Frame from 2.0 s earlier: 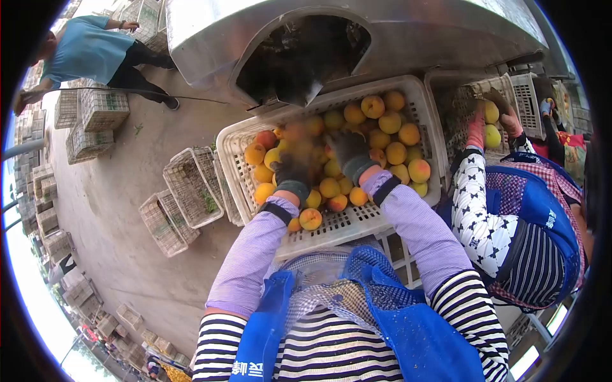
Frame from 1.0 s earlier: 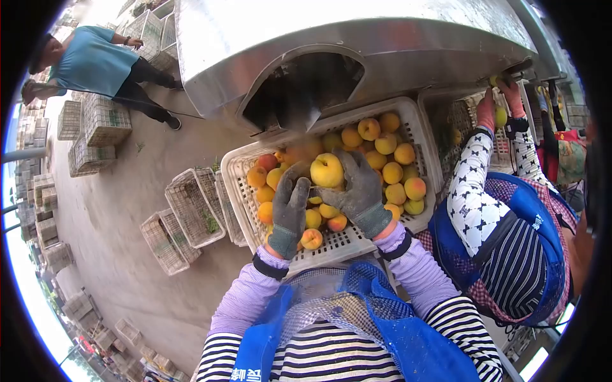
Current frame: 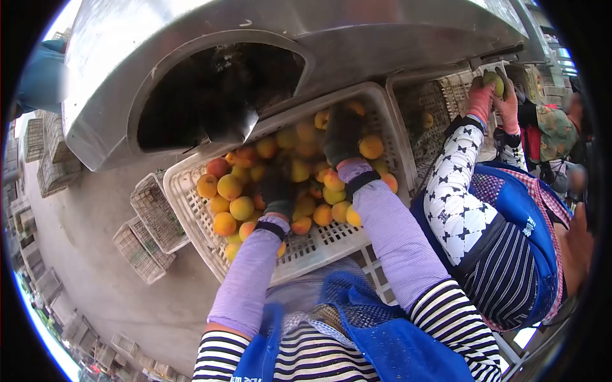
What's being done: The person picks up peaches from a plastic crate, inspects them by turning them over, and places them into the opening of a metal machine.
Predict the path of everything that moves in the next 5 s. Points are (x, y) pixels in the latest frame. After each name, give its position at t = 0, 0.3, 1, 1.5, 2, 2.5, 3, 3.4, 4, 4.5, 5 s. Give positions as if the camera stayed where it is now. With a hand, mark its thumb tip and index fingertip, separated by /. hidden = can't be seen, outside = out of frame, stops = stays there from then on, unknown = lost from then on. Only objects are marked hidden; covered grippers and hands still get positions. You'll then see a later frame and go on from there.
yellow-orange peach: hidden (327, 157) (245, 199) (221, 128) hidden hidden hidden hidden hidden hidden hidden
yellow peach: hidden (273, 172) (184, 214) (198, 253) (202, 236) (219, 196) hidden hidden hidden hidden hidden
red-blushed peach: hidden (287, 204) (226, 261) (221, 291) (222, 284) (228, 253) (209, 199) (228, 230) (218, 121) hidden hidden
left hand: (306, 182)/(285, 156) (290, 181)/(277, 163) (192, 246)/(207, 196) (202, 284)/(191, 221) (175, 240)/(223, 213) (194, 212)/(196, 170) (194, 180)/(202, 156) (200, 222)/(224, 196) (185, 201)/(212, 182) (232, 212)/(244, 197) (242, 232)/(248, 217)
right hand: (320, 130)/(330, 112) (320, 174)/(330, 132) (234, 241)/(256, 160) (199, 149)/(220, 106) (222, 280)/(191, 216) (212, 231)/(227, 160) (196, 117)/(220, 64) (245, 249)/(221, 200) (203, 139)/(231, 92) (306, 206)/(310, 199) (360, 191)/(360, 182)

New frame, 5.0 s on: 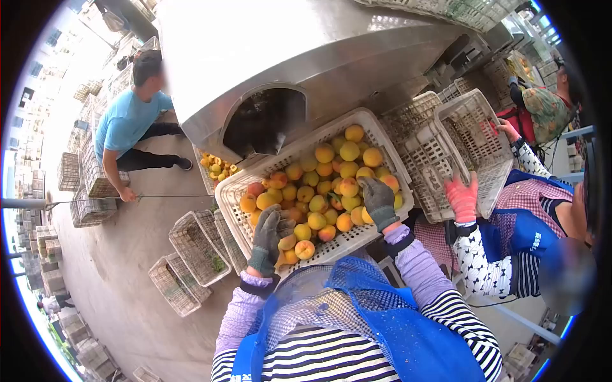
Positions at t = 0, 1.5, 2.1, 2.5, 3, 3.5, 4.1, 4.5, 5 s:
pale yellow peach: hidden (362, 230) (395, 223) (381, 218) (287, 260) (283, 267) (270, 265) (276, 234) (274, 159)
empty white plastic crate: (449, 11) (449, 11) outside outside (99, 339) (142, 293) (190, 252) stops
left hand: (275, 214)/(279, 206) (300, 197)/(286, 172) unknown
right hand: (362, 185)/(362, 179) (352, 250)/(362, 215) (388, 239)/(398, 207) (375, 235)/(384, 204) (291, 279)/(282, 244) (286, 288)/(278, 249) (275, 280)/(268, 247) (273, 260)/(283, 215) (268, 176)/(283, 138)

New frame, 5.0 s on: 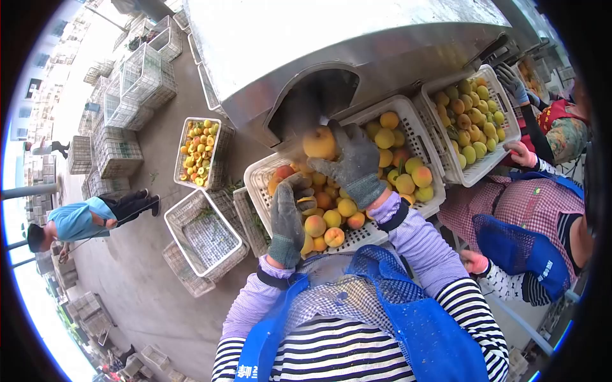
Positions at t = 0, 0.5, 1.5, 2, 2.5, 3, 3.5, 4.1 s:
orange-yellow peach: hidden hidden (344, 177) (302, 105) hidden hidden hidden hidden
yellow peach with blush: hidden hidden (329, 202) (309, 182) (318, 173) (316, 140) hidden hidden
left hand: (283, 185)/(301, 177) (317, 205)/(303, 190) (330, 188)/(327, 174) (315, 185)/(306, 164) (298, 164)/(320, 154) (290, 152)/(304, 142) (337, 186)/(323, 171) (322, 185)/(328, 174)
right hand: (313, 161)/(331, 122) (343, 152)/(347, 136) (340, 197)/(350, 157) (295, 119)/(311, 95) (315, 193)/(320, 147) (309, 159)/(323, 121) (347, 164)/(347, 158) (340, 180)/(335, 166)

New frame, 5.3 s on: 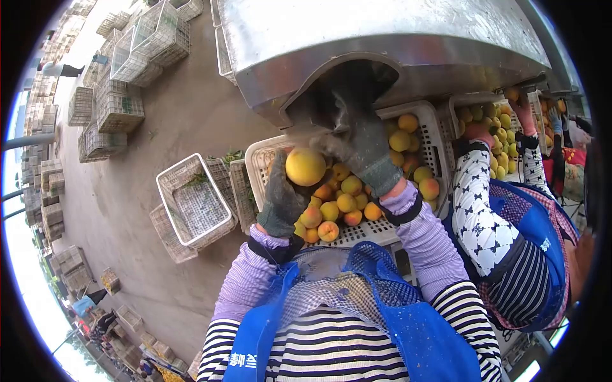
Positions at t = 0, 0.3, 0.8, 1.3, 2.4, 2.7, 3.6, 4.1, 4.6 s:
yellow peach: (305, 166) (328, 164) (335, 162) (324, 68) hidden hidden hidden hidden hidden
yellow peach with blush: hidden hidden hidden hidden (319, 180) (317, 169) (301, 158) (329, 106) hidden
green-yellow peach: hidden hidden hidden hidden (318, 207) (319, 204) (299, 209) (314, 204) (315, 170)
left hand: (306, 163)/(311, 147) (307, 153)/(324, 144) (311, 156)/(321, 137) (321, 179)/(313, 160) (319, 183)/(324, 173) (311, 173)/(322, 159) (283, 165)/(311, 158) (288, 152)/(326, 146) (282, 151)/(311, 142)
right hand: (311, 142)/(330, 94) (327, 187)/(328, 133) (327, 187)/(347, 136) (327, 96)/(350, 76) (352, 185)/(349, 164) (335, 200)/(355, 154) (312, 140)/(334, 94) (316, 118)/(344, 89) (309, 193)/(329, 148)

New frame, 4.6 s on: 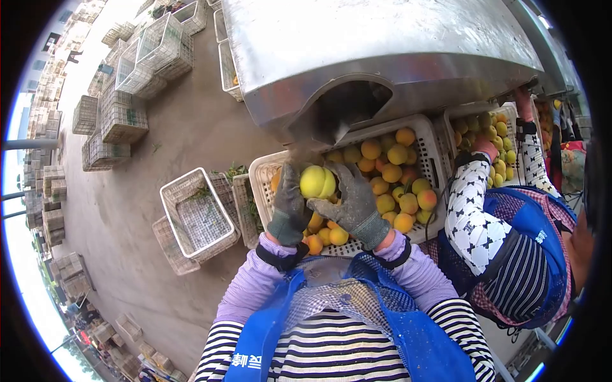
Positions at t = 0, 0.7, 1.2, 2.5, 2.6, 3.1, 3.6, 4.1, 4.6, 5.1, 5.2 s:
green-yellow peach: (318, 182) (327, 104) hidden hidden hidden hidden hidden hidden hidden hidden hidden
orange peach: hidden hidden hidden (305, 169) (304, 168) (325, 161) (322, 87) hidden hidden hidden hidden
red and orange peach: hidden hidden hidden hidden hidden hidden hidden hidden (332, 200) (343, 184) (345, 176)
yellow and pink peach: hidden hidden hidden hidden hidden hidden hidden hidden (313, 239) (326, 222) (329, 217)
left hand: (288, 165)/(313, 157) (292, 171)/(309, 169) (353, 237)/(353, 228) (300, 168)/(305, 149) (293, 166)/(308, 153) (309, 161)/(320, 148) (318, 195)/(310, 176) (312, 242)/(315, 235) (316, 212)/(328, 203) (332, 198)/(330, 171) (331, 188)/(329, 163)
right hand: (312, 203)/(330, 163) (312, 115)/(332, 87) (345, 208)/(351, 195) (307, 131)/(327, 103) (310, 149)/(331, 109) (324, 186)/(340, 137) (325, 113)/(341, 94) (347, 231)/(343, 224) (344, 220)/(335, 184) (339, 210)/(355, 162) (337, 200)/(357, 152)

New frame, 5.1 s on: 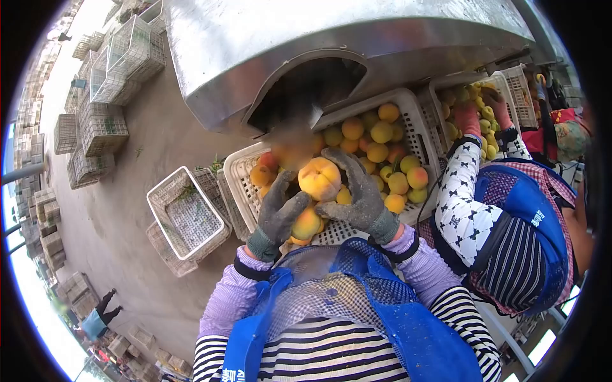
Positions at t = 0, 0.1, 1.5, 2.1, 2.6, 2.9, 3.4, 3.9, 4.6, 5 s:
yellow and pink peach: (305, 223) (306, 217) (307, 160) (295, 103) hidden hidden hidden hidden hidden hidden
golden peach: hidden hidden hidden hidden hidden hidden hidden (326, 180) (292, 107) hidden
red-blushed peach: hidden hidden hidden hidden hidden hidden hidden (304, 207) (279, 181) (278, 165)
left hand: (307, 197)/(304, 165) (305, 187)/(302, 157) (286, 155)/(301, 136) (266, 161)/(276, 154) (313, 165)/(291, 147) (309, 149)/(287, 148) (313, 185)/(309, 164) (302, 188)/(313, 169) (288, 172)/(278, 146) (276, 164)/(285, 151)
right hand: (318, 207)/(330, 153) (314, 197)/(331, 142) (315, 167)/(311, 135) (281, 120)/(303, 81) (361, 137)/(366, 127) (353, 131)/(359, 120) (351, 129)/(353, 120) (332, 206)/(334, 154) (283, 124)/(303, 83) (279, 187)/(289, 130)

